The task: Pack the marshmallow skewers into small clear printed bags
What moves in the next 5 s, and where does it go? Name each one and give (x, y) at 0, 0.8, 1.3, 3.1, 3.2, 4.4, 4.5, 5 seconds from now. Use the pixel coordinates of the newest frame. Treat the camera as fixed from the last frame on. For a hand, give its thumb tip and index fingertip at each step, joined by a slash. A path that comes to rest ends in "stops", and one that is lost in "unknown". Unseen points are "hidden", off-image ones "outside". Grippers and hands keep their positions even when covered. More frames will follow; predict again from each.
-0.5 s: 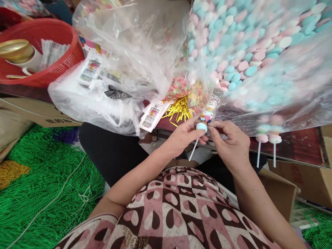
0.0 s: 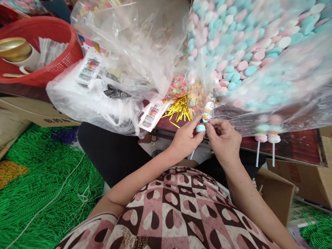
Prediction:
marshmallow skewer: (204, 120) (208, 124) (204, 120) (205, 117) (206, 117) (211, 111) (205, 113) (193, 123)
small clear printed bag: (209, 109) (216, 115) (209, 111) (211, 111) (212, 108) (216, 97) (203, 102) (181, 111)
left hand: (203, 132)/(207, 115) (211, 132)/(214, 119) (202, 129)/(205, 114) (202, 128)/(206, 116) (201, 128)/(207, 116) (213, 123)/(218, 116) (206, 114)/(211, 110) (177, 96)/(182, 97)
right hand: (206, 123)/(208, 123) (210, 129)/(213, 132) (208, 126)/(210, 123) (209, 123)/(203, 121) (208, 125)/(202, 123) (200, 131)/(201, 127) (202, 132)/(201, 131) (205, 139)/(199, 135)

